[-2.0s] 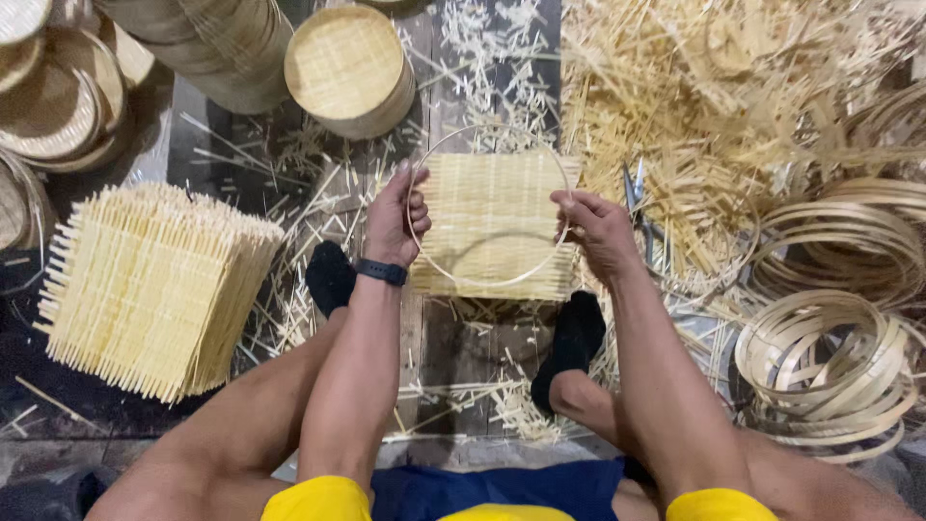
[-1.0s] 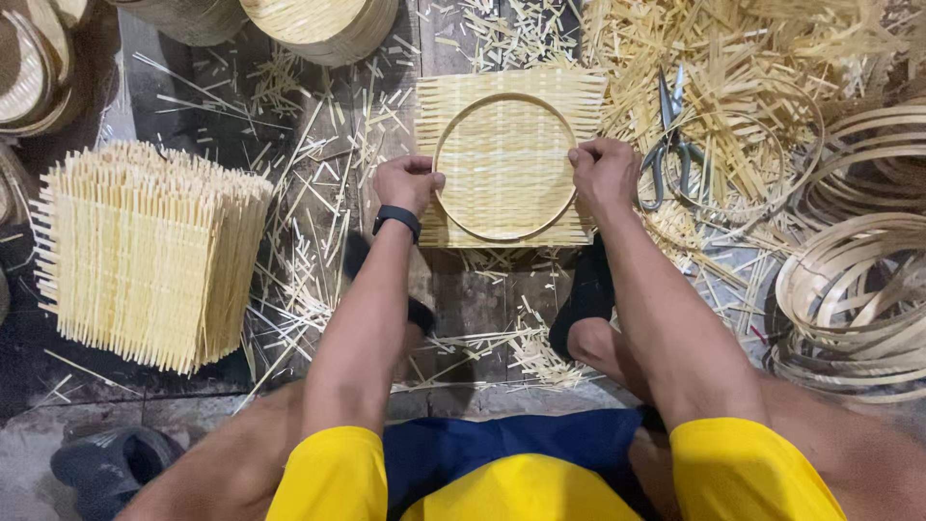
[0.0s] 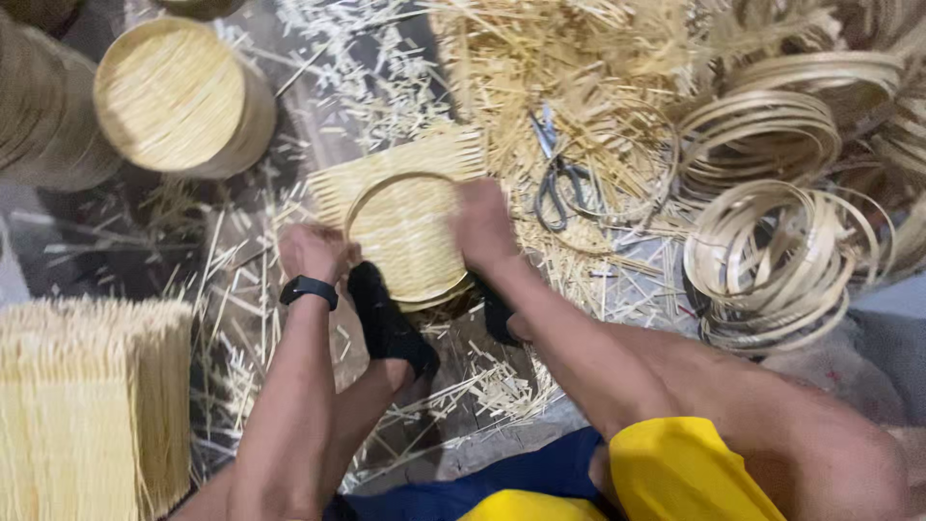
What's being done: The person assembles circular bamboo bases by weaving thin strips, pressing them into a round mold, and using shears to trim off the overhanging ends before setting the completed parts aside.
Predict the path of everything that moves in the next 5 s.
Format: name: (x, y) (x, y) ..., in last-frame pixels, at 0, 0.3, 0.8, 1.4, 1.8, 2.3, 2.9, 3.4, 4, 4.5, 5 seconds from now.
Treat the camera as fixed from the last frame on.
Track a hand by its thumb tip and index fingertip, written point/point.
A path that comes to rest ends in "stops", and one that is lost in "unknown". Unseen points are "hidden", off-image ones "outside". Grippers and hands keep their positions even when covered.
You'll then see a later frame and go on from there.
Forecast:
thin bamboo hoop: (409, 237) (425, 226) (426, 220) (424, 232) (408, 241) (415, 236) (417, 251) (400, 238) (428, 181) (423, 212) (437, 214)
woven bamboo mat: (407, 229) (427, 216) (427, 215) (424, 232) (408, 241) (415, 236) (414, 249) (399, 233) (429, 172) (423, 209) (436, 210)
round wooden mold with handle: hidden hidden hidden hidden hidden hidden (413, 245) (399, 236) (427, 182) (423, 212) (440, 215)
large metal shears: (556, 171) (556, 171) (556, 171) (556, 171) (556, 171) (556, 171) (556, 171) (556, 171) (556, 171) (548, 183) (516, 205)
loose thin bamboo hoop: (615, 166) (615, 166) (615, 166) (615, 166) (615, 166) (615, 166) (615, 166) (615, 166) (878, 173) (780, 192) (780, 192)
left hand: (350, 229)/(335, 225) (395, 161)/(392, 151) (394, 153)/(391, 155) (385, 158)/(369, 157) (342, 235)/(341, 244) (352, 197)/(313, 176) (416, 291)/(423, 271) (429, 248)/(358, 227) (442, 206)/(378, 148) (441, 243)/(403, 176) (479, 224)/(413, 180)
right hand: (454, 218)/(455, 196) (406, 287)/(391, 245) (415, 173)/(433, 152) (409, 141)/(424, 151) (328, 200)/(366, 180) (418, 139)/(427, 126) (722, 488)/(721, 479) (604, 252)/(602, 219) (776, 209)/(817, 181) (553, 227)/(569, 211) (522, 220)/(544, 195)

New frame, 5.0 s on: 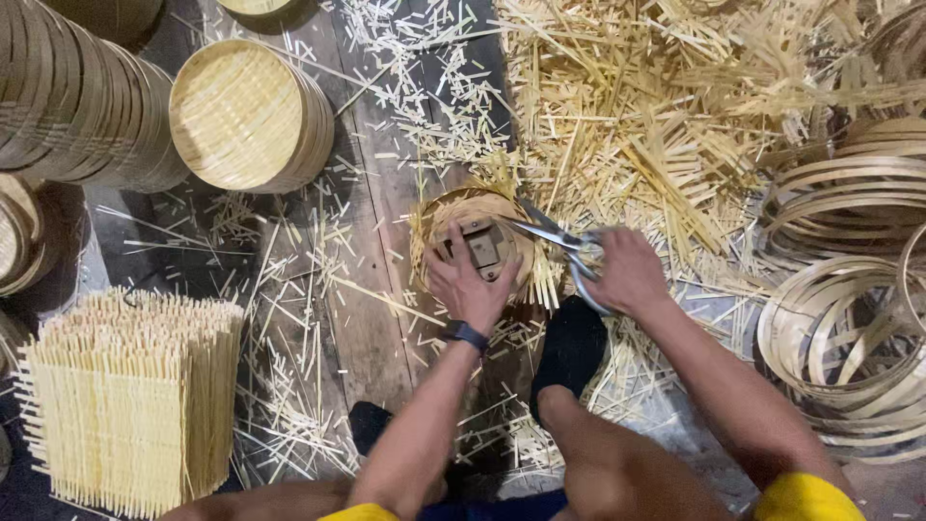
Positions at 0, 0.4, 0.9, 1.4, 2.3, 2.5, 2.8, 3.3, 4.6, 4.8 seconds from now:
thin bamboo hoop: (475, 249) (488, 254) (491, 253) (482, 258) (478, 264) (468, 265) (470, 259) (473, 263) stops
woven bamboo mat: (475, 246) (488, 254) (491, 253) (482, 258) (478, 264) (468, 265) (470, 259) (473, 263) stops
round wooden mold with handle: (477, 250) (488, 255) (491, 254) (483, 258) (478, 265) (468, 266) stops
large metal shears: (567, 243) (565, 221) (561, 213) (556, 213) (547, 219) (540, 216) (537, 218) (530, 222) (549, 216) (608, 193)
left hand: (521, 262)/(452, 216) (519, 275)/(468, 218) (508, 288)/(488, 218) (514, 273)/(473, 218) (488, 308)/(511, 254) (494, 297)/(500, 241) (496, 275)/(458, 228) (494, 297)/(493, 233) (491, 308)/(497, 259) (496, 299)/(501, 260)
right hand: (570, 262)/(602, 235) (571, 243)/(602, 226) (571, 232)/(597, 213) (579, 231)/(600, 221) (578, 231)/(588, 213) (565, 224)/(579, 213) (552, 237)/(580, 219) (562, 236)/(582, 221) (559, 241)/(588, 236) (594, 225)/(620, 219)

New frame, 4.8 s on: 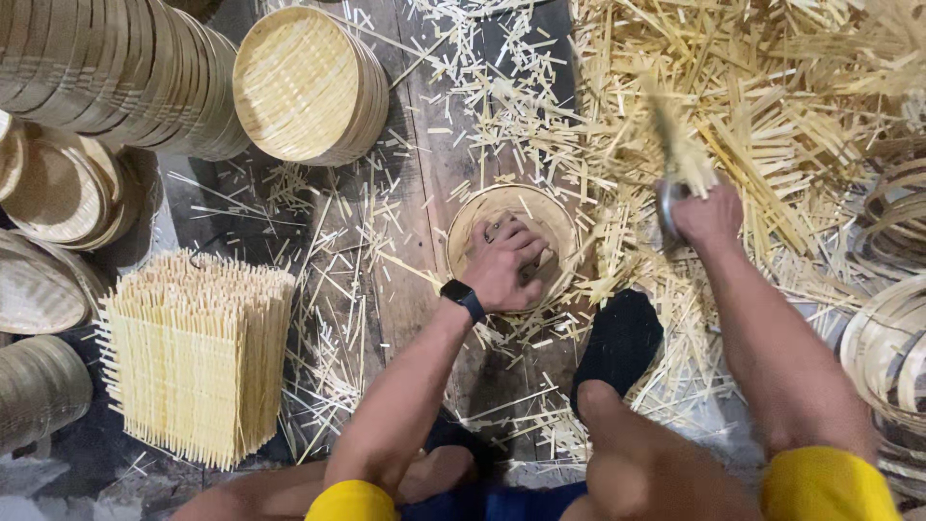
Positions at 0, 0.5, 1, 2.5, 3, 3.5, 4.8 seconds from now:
thin bamboo hoop: (512, 247) (513, 244) (519, 258) (517, 241) (565, 230) (516, 218) (276, 76)
woven bamboo mat: (512, 247) (513, 244) (519, 258) (517, 241) (565, 230) (516, 218) (276, 76)
round wooden mold with handle: (512, 247) (507, 246) (517, 260) (523, 239) (573, 246) (571, 255) (597, 282)
large metal shears: (671, 171) (686, 189) stops
left hand: (538, 281)/(546, 240) (524, 183)/(516, 168) (545, 200)/(538, 190) (484, 272)/(483, 267) (539, 251)/(541, 221) (459, 190)/(467, 192) (326, 153)/(325, 124)
right hand: (651, 205)/(682, 199) (573, 245)/(577, 242) (567, 247)/(576, 260) (572, 268)/(584, 266) (581, 245)/(558, 230) (621, 252)/(585, 243) (651, 283)/(612, 268)

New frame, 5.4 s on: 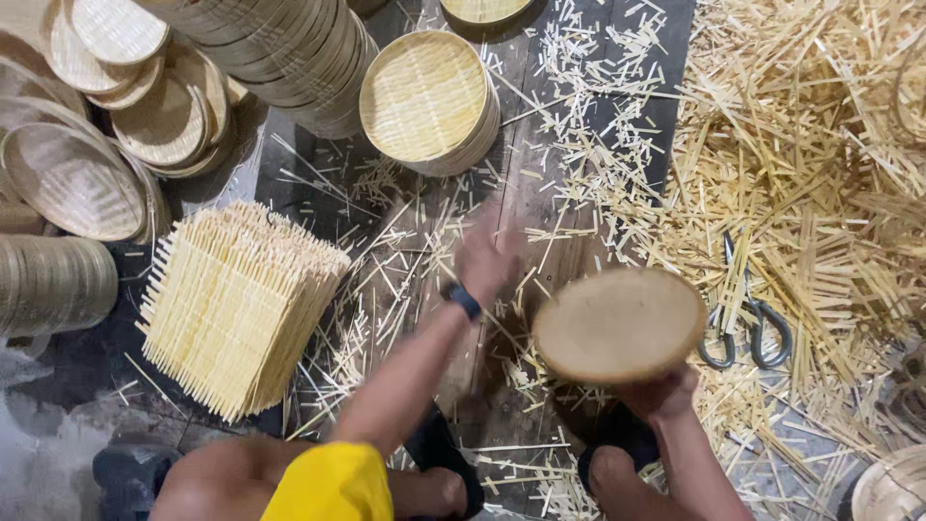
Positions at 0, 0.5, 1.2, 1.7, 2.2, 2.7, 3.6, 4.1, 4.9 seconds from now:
round wooden mold with handle: (619, 326) (564, 283) (564, 283) hidden hidden hidden hidden hidden hidden
woven bamboo mat: (220, 324) (220, 324) (169, 306) (568, 284) (583, 285) stops
thin bamboo hoop: hidden hidden hidden hidden hidden outside outside outside (564, 317)
left hand: (504, 234)/(503, 208) (406, 267)/(381, 243) (160, 297)/(156, 281) (541, 372)/(568, 355) (511, 285)/(502, 274) (483, 269)/(454, 245) (674, 440)/(706, 417) (552, 339)/(578, 402) (463, 245)/(491, 250)
right hand: (673, 348)/(628, 309) (614, 347)/(604, 350) (616, 353)/(612, 350) (648, 315)/(637, 309) (639, 320)/(645, 316) outside outside (580, 458)/(588, 443) (571, 425)/(594, 417)

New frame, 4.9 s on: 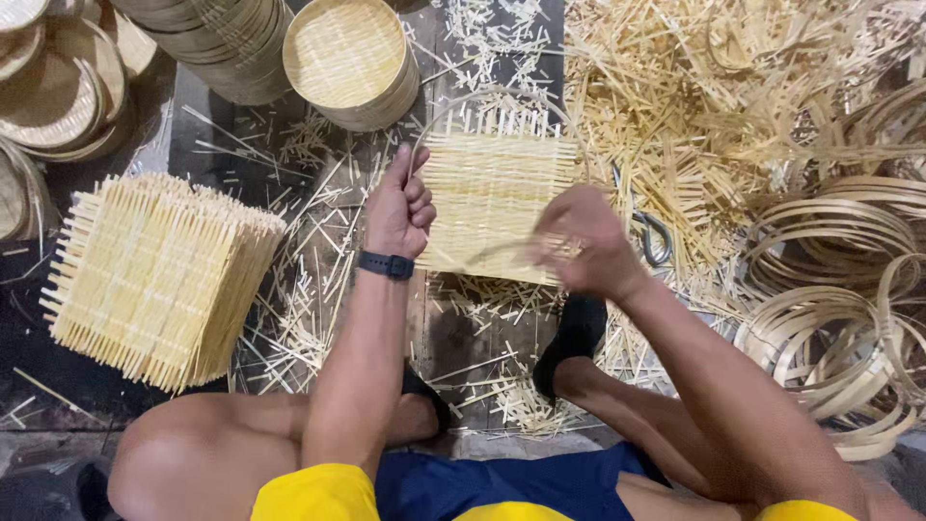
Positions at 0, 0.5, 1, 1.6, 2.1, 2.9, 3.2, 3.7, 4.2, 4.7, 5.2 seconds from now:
round wooden mold with handle: hidden hidden hidden hidden hidden hidden hidden hidden (528, 210) (489, 231) (501, 236)
large metal shears: (647, 232) (647, 232) (647, 232) (647, 232) (647, 232) (647, 232) (647, 232) (647, 232) (647, 232) (626, 223) (627, 243)
woven bamboo mat: (496, 200) (496, 200) (496, 200) (496, 200) (496, 200) (504, 190) (510, 191) (496, 223) (541, 173) (502, 218) (510, 223)
thin bamboo hoop: (499, 181) (505, 217) (495, 211) (494, 208) (495, 216) (504, 206) (505, 205) (496, 225) (539, 180) (499, 222) (509, 226)
left hand: (403, 146)/(427, 153) (425, 161)/(425, 182) (434, 205)/(429, 198) (437, 220)/(429, 215) (439, 222)/(434, 213) (495, 154)/(494, 150) (495, 149)/(496, 154) (496, 155)/(484, 173) (517, 197)/(515, 167) (498, 258)/(462, 202) (525, 255)/(524, 189)
right hand: (521, 251)/(537, 240) (588, 168)/(572, 200) (551, 208)/(560, 200) (551, 196)/(558, 189) (552, 203)/(558, 199) (465, 272)/(471, 222) (465, 267)/(469, 219) (519, 156)/(521, 187) (712, 202)/(733, 217) (619, 259)/(647, 241) (602, 282)/(612, 286)

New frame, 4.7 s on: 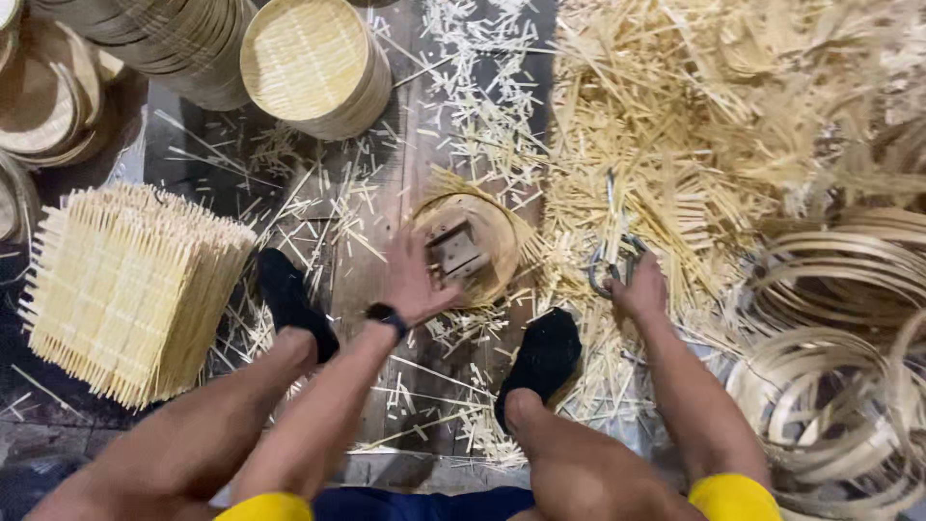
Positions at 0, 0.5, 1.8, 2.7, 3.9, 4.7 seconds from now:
round wooden mold with handle: (460, 252) (472, 253) (470, 259) (463, 277) (454, 258) (457, 263)
large metal shears: (615, 243) (595, 277) (545, 252) (536, 240) stops
woven bamboo mat: (463, 246) (472, 251) (470, 259) (463, 277) (454, 258) (458, 260)
thin bamboo hoop: (462, 249) (472, 253) (470, 259) (463, 277) (454, 258) (457, 263)
left hand: (460, 287)/(422, 228) (491, 283)/(488, 213) (478, 280)/(441, 220) (462, 291)/(484, 231) (484, 271)/(441, 217) (499, 275)/(458, 226)
right hand: (608, 281)/(641, 261) (571, 317)/(584, 320) (549, 274)/(580, 261) (557, 252)/(570, 250) (547, 269)/(583, 251) (561, 259)/(584, 246)

